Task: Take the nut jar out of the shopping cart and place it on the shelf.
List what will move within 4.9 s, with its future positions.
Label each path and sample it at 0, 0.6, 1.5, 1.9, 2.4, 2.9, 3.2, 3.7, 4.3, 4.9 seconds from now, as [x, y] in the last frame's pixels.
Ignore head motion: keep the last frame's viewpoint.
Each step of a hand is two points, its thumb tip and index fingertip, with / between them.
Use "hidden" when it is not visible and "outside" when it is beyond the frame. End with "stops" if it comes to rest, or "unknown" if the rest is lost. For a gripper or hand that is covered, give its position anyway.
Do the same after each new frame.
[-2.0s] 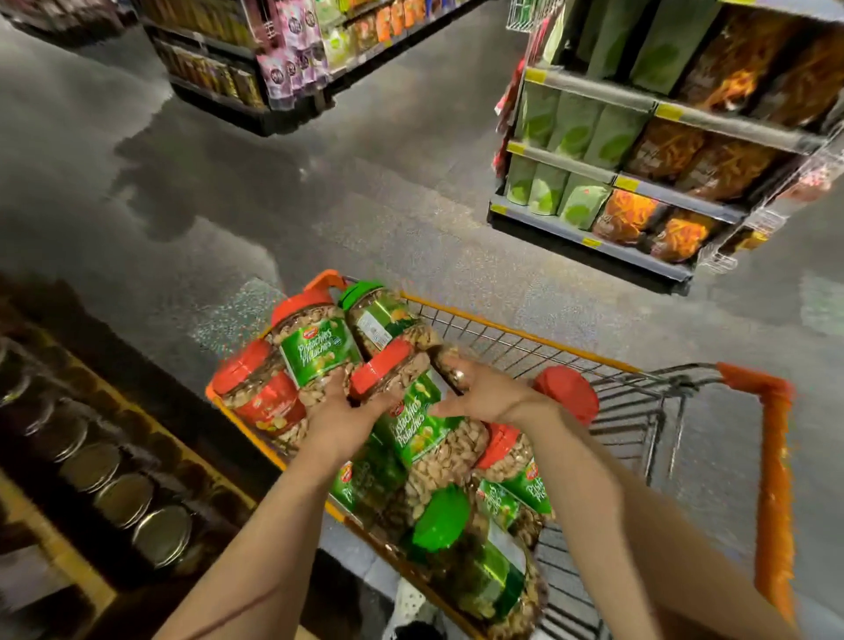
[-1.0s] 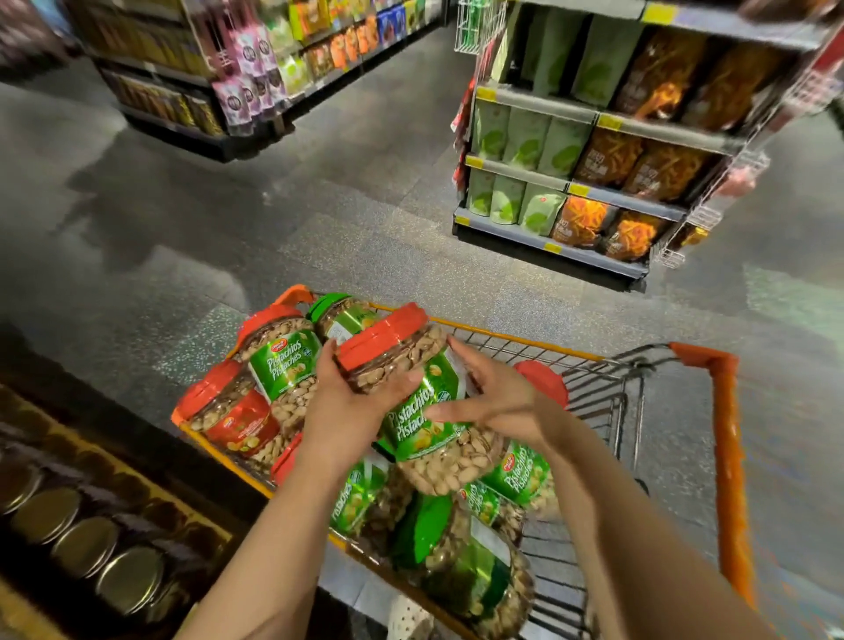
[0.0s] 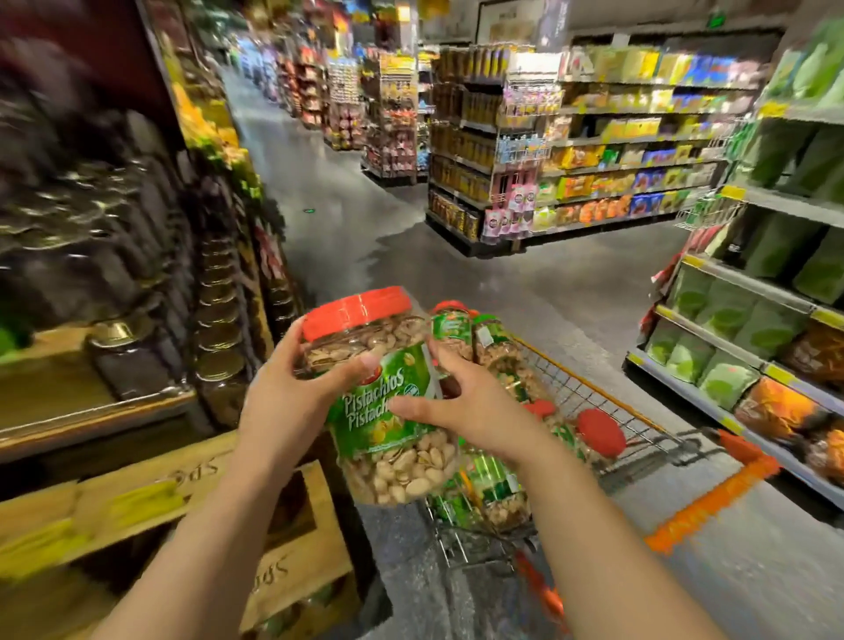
red-lidded pistachio jar with green label: [382, 399] hidden hidden hidden hidden hidden hidden outside outside outside

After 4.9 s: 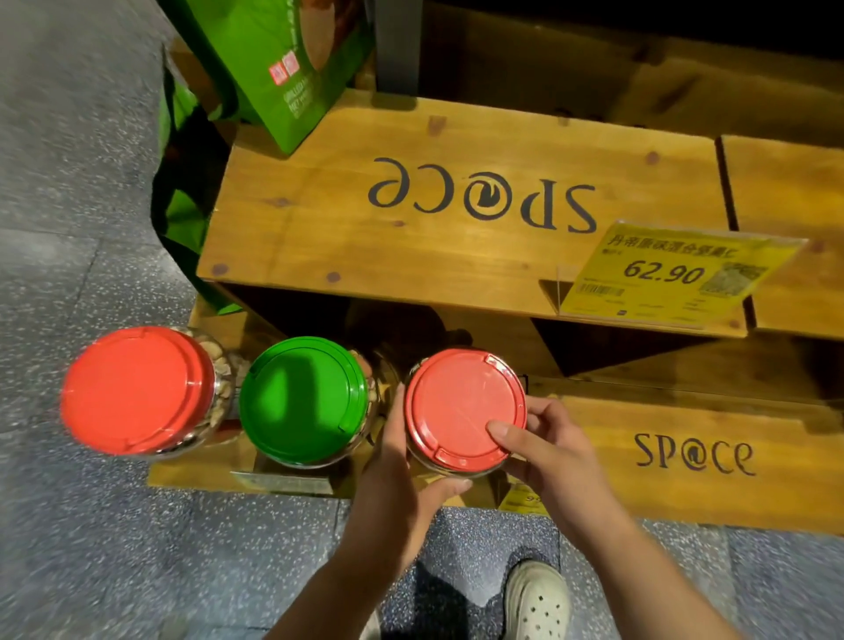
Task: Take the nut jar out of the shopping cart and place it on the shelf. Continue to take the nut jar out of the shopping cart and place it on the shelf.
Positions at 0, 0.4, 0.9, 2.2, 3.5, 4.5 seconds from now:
left hand: [463, 491]/[405, 382] [458, 490]/[396, 385] [454, 489]/[387, 385] unknown
right hand: [491, 435]/[503, 406] [489, 437]/[495, 404] [468, 438]/[489, 403] unknown

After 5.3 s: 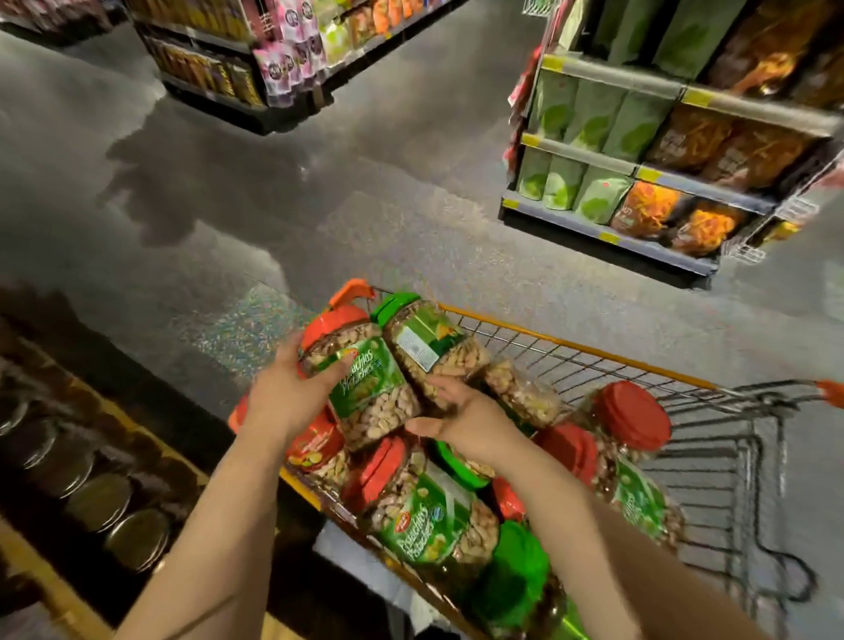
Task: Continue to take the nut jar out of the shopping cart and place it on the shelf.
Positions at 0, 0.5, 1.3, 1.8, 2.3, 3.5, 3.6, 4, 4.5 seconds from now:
red-lidded pistachio jar with green label: [359, 376] [364, 378] [361, 363] [402, 470] hidden hidden hidden hidden hidden
left hand: [351, 358]/[301, 335] [369, 349]/[310, 324] [372, 332]/[302, 311] [450, 474]/[228, 368] unknown
right hand: [403, 426]/[422, 377] [372, 411]/[398, 360] [359, 416]/[393, 334] [451, 635]/[466, 403] unknown

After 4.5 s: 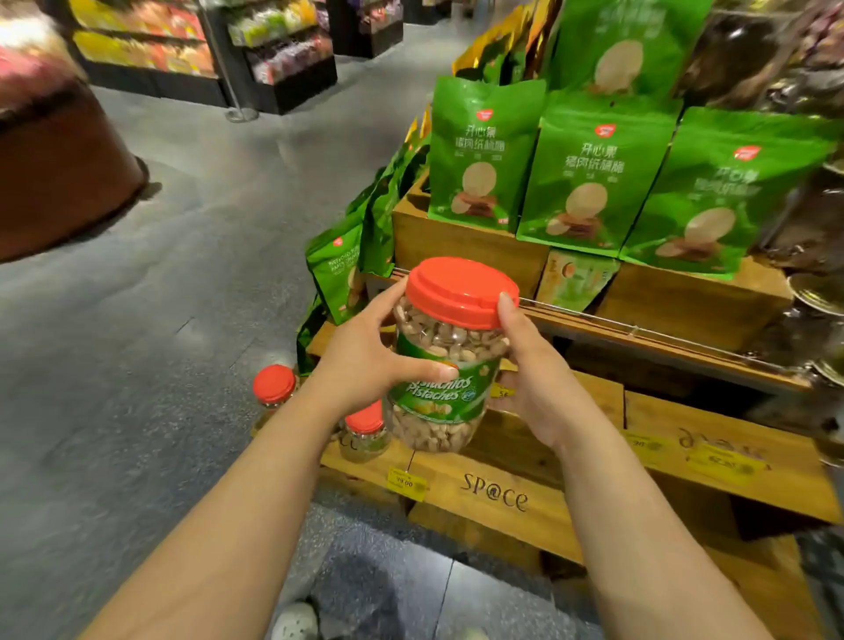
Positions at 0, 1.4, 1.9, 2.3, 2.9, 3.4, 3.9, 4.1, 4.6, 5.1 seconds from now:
red-lidded pistachio jar with green label: [447, 356] [416, 426] [414, 435] [415, 435] [414, 433] [406, 417] hidden hidden hidden hidden
left hand: [463, 380]/[420, 270] [412, 457]/[405, 415] [412, 464]/[404, 427] [412, 463]/[404, 428] [408, 464]/[393, 431] [421, 434]/[409, 400] [458, 405]/[454, 373] [506, 420]/[507, 378] outside unknown
right hand: [497, 292]/[480, 300] [418, 426]/[436, 413] [420, 437]/[432, 420] [416, 440]/[432, 422] [417, 430]/[443, 428] [438, 429]/[460, 423] [457, 409]/[495, 407] [526, 442]/[561, 436] outside unknown

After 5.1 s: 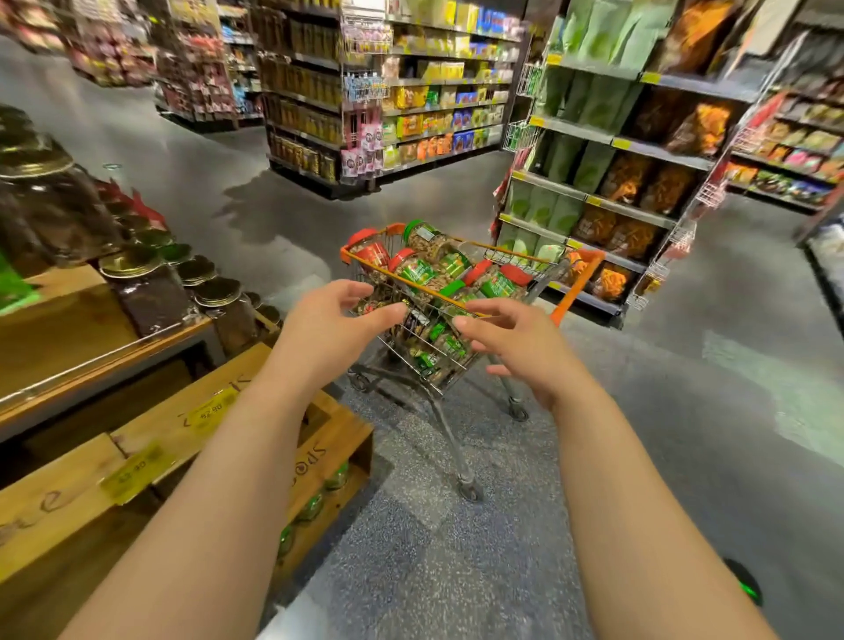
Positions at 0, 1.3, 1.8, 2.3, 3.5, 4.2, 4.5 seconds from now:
red-lidded pistachio jar with green label: [417, 272] [417, 272] [417, 272] [417, 272] [425, 270] [421, 210] [391, 216]
left hand: [407, 297]/[375, 279] [444, 173]/[430, 175] [442, 196]/[426, 199] [424, 231]/[403, 237] [429, 245]/[408, 257] [424, 200]/[394, 187] [399, 194]/[336, 185]
right hand: [456, 316]/[463, 302] [461, 184]/[466, 187] [464, 188]/[466, 194] [442, 234]/[444, 241] [421, 270]/[427, 270] [426, 217]/[424, 214] [399, 219]/[388, 215]

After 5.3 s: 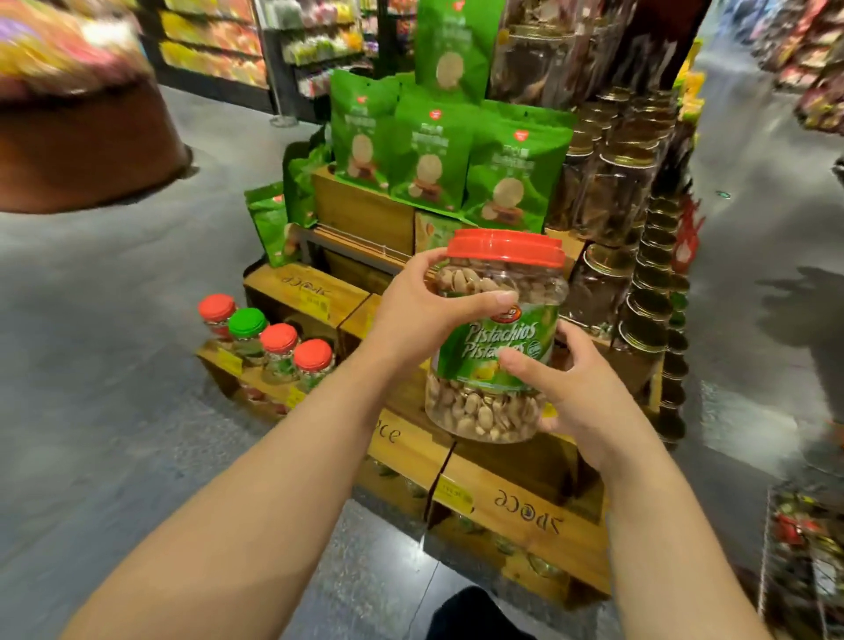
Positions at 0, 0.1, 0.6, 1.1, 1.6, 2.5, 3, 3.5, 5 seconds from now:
red-lidded pistachio jar with green label: [494, 338] [460, 319] [362, 229] [303, 207] [262, 234] [337, 353] [344, 372] stops
left hand: [517, 300]/[457, 250] [475, 281]/[424, 240] [367, 195]/[334, 166] [297, 178]/[299, 158] [256, 219]/[289, 196] [329, 371]/[344, 334] [336, 390]/[347, 355] [337, 397]/[343, 362] [330, 404]/[334, 362]
right hand: [498, 355]/[529, 311] [466, 321]/[498, 292] [381, 197]/[401, 214] [305, 170]/[356, 186] [279, 204]/[306, 224] [342, 347]/[362, 358] [343, 372]/[367, 371] [345, 384]/[366, 378] [338, 380]/[374, 385]

